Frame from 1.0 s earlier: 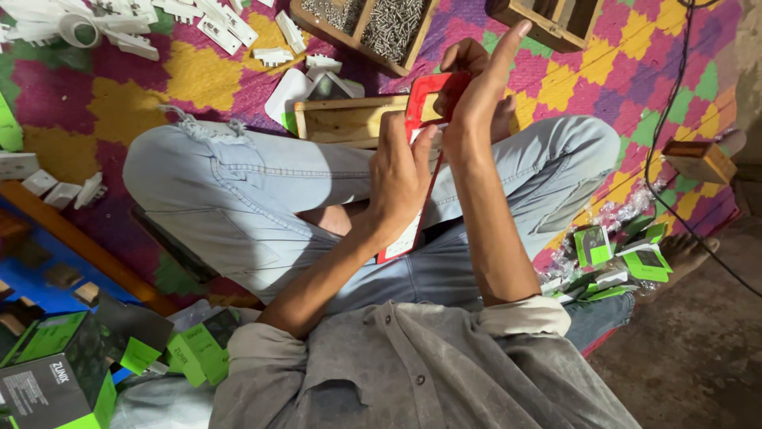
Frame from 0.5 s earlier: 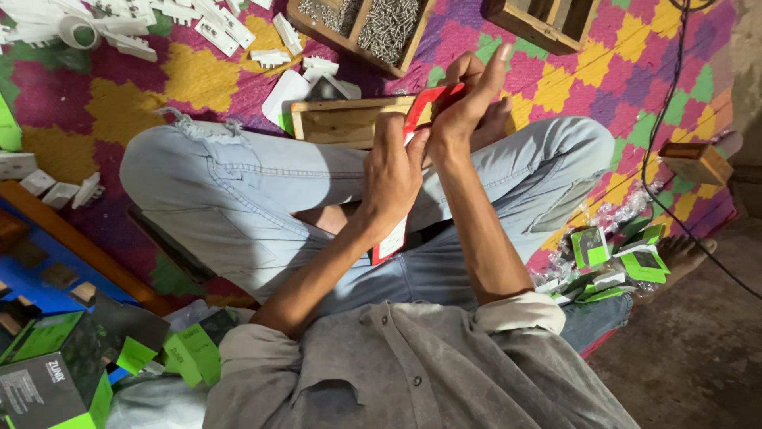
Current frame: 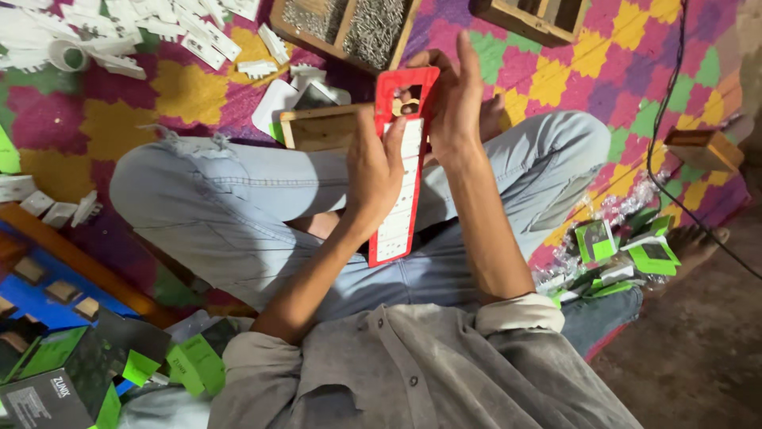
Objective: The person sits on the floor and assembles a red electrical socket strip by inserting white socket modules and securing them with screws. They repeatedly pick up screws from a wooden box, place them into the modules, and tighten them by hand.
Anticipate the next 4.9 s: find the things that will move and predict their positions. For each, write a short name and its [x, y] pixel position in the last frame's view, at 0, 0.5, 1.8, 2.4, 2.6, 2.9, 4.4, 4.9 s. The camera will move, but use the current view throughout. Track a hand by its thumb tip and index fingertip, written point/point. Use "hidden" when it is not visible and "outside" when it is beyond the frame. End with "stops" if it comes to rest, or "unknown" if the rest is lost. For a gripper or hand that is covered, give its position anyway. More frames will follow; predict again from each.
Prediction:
red socket strip faceplate with white modules: [400, 167] [388, 167] [371, 161] [373, 161] [373, 161] [373, 160] [373, 148] [373, 152]
left hand: [401, 122]/[387, 112] [378, 109]/[366, 99] [349, 101]/[346, 92] [348, 107]/[350, 108] [351, 107]/[352, 106] [352, 109]/[353, 112] [296, 121]/[349, 76] [293, 122]/[355, 83]
right hand: [467, 36]/[418, 65] [429, 104]/[403, 106] [394, 126]/[382, 118] [396, 140]/[389, 119] [397, 139]/[391, 120] [398, 141]/[392, 124] [379, 206]/[401, 135] [374, 204]/[399, 139]

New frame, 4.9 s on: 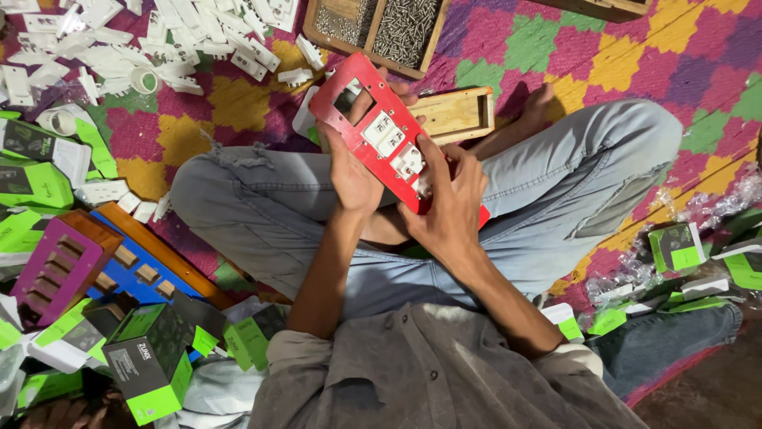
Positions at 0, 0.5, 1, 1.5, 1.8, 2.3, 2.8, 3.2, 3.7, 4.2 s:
red socket strip faceplate with white modules: [398, 150] [399, 150] [388, 128] [423, 144] [423, 125] [422, 109] [431, 98] [423, 114] [409, 120] [408, 114]
left hand: [314, 124]/[379, 80] [310, 130]/[378, 82] [323, 111]/[373, 77] [371, 91]/[374, 72] [372, 97]/[373, 70] [389, 98]/[380, 64] [277, 96]/[272, 89] [275, 95]/[279, 95] [281, 95]/[287, 93] [253, 96]/[258, 95]
right hand: [403, 204]/[424, 136] [402, 199]/[427, 137] [390, 191]/[420, 128] [439, 138]/[406, 145] [447, 115]/[421, 126] [422, 133]/[433, 99] [447, 138]/[419, 61] [439, 152]/[404, 79] [432, 152]/[393, 93] [426, 145]/[390, 87]

